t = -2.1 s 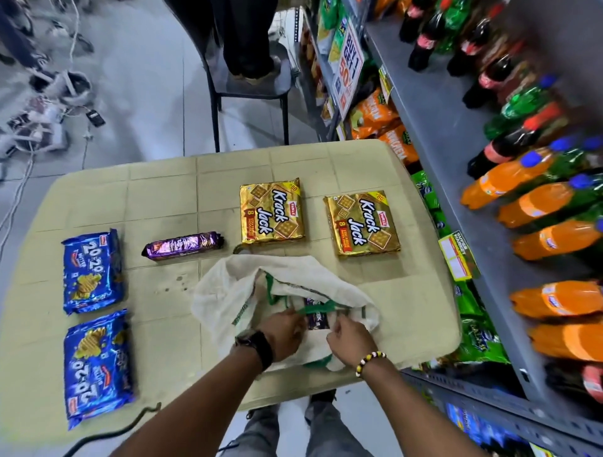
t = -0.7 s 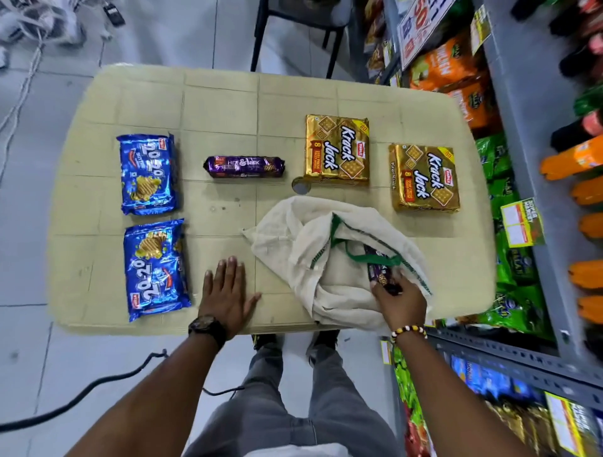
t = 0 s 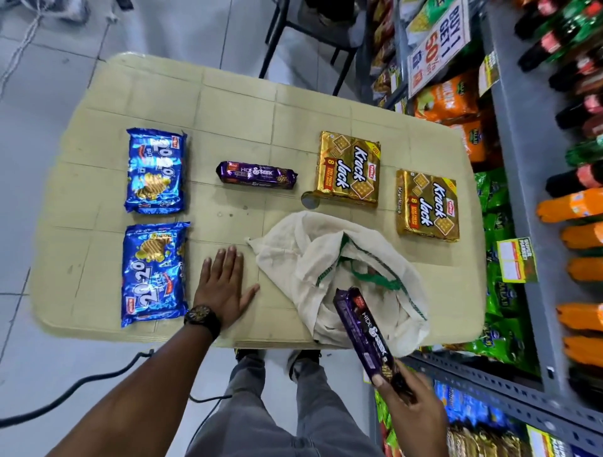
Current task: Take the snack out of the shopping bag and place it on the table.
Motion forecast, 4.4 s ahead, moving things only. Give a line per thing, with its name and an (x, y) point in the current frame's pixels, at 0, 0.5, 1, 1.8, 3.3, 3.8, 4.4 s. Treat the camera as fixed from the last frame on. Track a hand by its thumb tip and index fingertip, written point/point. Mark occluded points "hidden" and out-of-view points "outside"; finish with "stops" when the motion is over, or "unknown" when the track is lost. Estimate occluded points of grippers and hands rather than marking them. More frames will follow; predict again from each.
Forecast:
purple Hide & Seek biscuit pack: (369, 341) (301, 136) (246, 139) (251, 138) stops
gold Krack Jack biscuit pack: (428, 204) (428, 204) (428, 204) (428, 204) (373, 151) (357, 165) (357, 165)
left hand: (254, 284)/(236, 256) (251, 274)/(233, 245) (252, 274)/(234, 245) (255, 261)/(234, 251) (358, 125)/(364, 141) (344, 139)/(351, 153) (211, 112)/(200, 116)
right hand: (373, 386)/(387, 365) (320, 166)/(329, 149) (275, 147)/(273, 125) (443, 262)/(452, 240) (409, 150)/(403, 147) (383, 166)/(377, 166) (299, 127)/(299, 121)

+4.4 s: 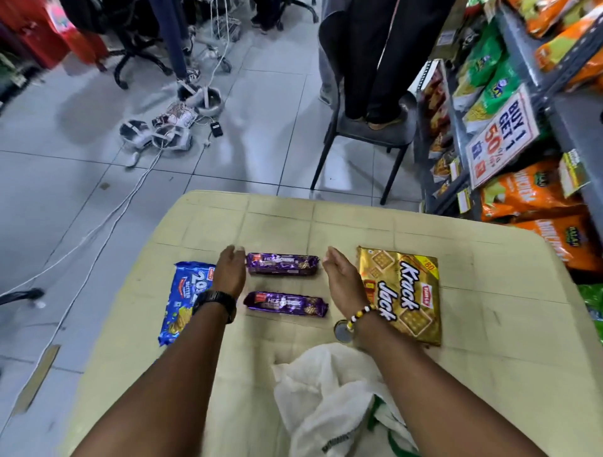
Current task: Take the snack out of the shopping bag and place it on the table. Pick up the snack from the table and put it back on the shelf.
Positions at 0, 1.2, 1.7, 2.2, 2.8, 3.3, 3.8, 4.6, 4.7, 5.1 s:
purple Hide & Seek biscuit pack: (282, 264) (292, 301) (287, 303) stops
blue 20-20 cookie pack: (171, 403) (171, 403) (171, 403) (171, 403) (171, 420) (144, 364) (177, 304) (177, 308) (177, 308) (178, 303)
left hand: (240, 250)/(234, 249) (253, 282)/(262, 298) (237, 287)/(243, 292) (158, 352)/(171, 363) (142, 398)/(151, 424) (96, 336)/(126, 357) (144, 271)/(164, 296) (167, 236)/(178, 248) (185, 232)/(191, 241) (212, 247)/(207, 263)
right hand: (323, 262)/(328, 250) (320, 301)/(323, 298) (319, 298)/(336, 286) (277, 348)/(285, 325) (178, 420)/(166, 434) (144, 359)/(139, 369) (178, 289)/(177, 308) (212, 350)/(208, 349) (209, 357)/(185, 368) (201, 337)/(194, 318)

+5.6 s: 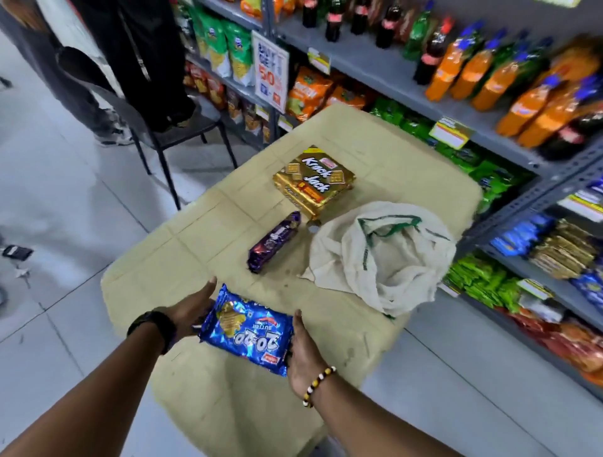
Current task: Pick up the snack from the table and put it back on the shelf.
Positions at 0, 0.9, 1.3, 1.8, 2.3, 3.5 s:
blue 20-20 cookie pack: (248, 330) outside outside outside outside outside
left hand: (214, 276)/(229, 311) outside outside outside outside outside
right hand: (297, 310)/(269, 324) outside outside outside outside outside

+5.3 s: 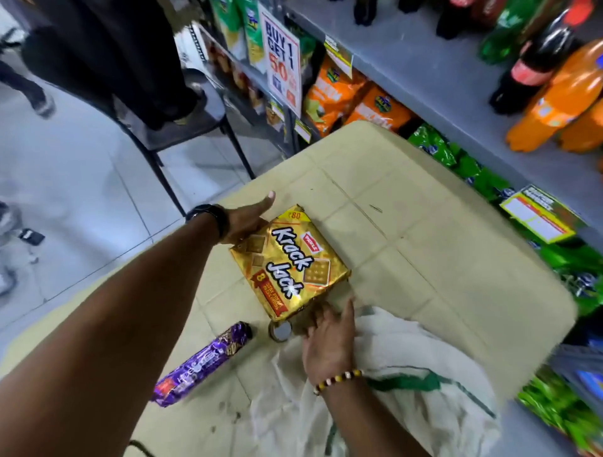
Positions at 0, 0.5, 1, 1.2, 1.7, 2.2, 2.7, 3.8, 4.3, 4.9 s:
purple Hide & Seek biscuit pack: hidden hidden hidden hidden hidden hidden hidden (212, 373) (212, 373) (236, 368)
gold Krack Jack biscuit pack: (290, 262) (312, 270) outside outside hidden hidden hidden hidden hidden hidden
right hand: (349, 295)/(319, 302) (364, 288)/(346, 288) outside unknown

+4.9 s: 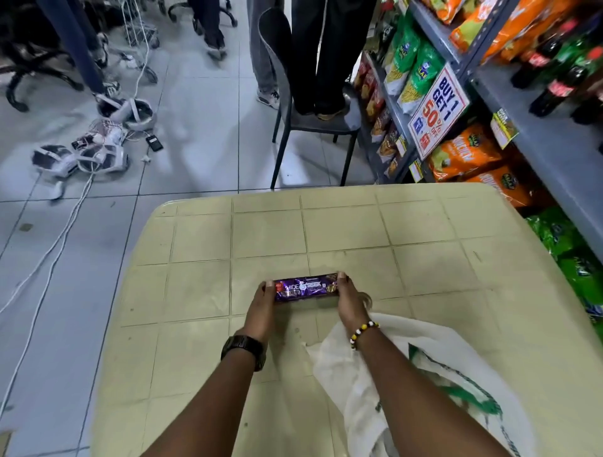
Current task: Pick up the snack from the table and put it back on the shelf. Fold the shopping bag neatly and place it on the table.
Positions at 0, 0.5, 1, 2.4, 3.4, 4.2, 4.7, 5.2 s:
purple Hide & Seek biscuit pack: (305, 287) (413, 288) hidden hidden hidden hidden hidden hidden
purple Hide & Seek biscuit pack: (350, 301) (404, 300) hidden hidden hidden hidden hidden hidden
left hand: (272, 279)/(285, 285) (373, 269)/(380, 276) unknown
right hand: (340, 273)/(333, 276) (478, 287)/(450, 282) unknown

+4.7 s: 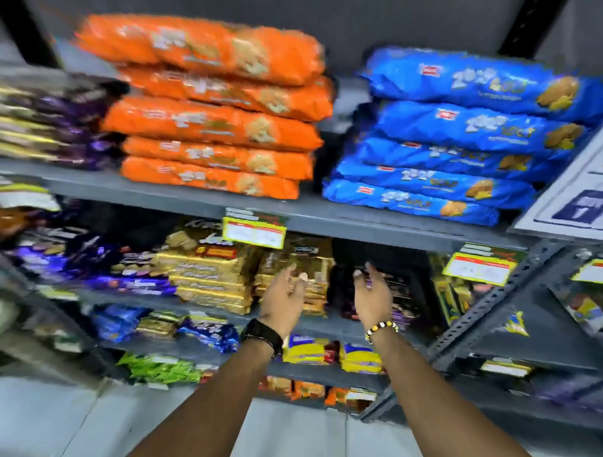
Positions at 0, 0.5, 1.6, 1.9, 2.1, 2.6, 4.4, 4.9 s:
left hand: (300, 279)/(293, 266) outside outside outside outside outside unknown
right hand: (357, 274)/(365, 267) (43, 339)/(67, 314) outside outside outside outside outside outside

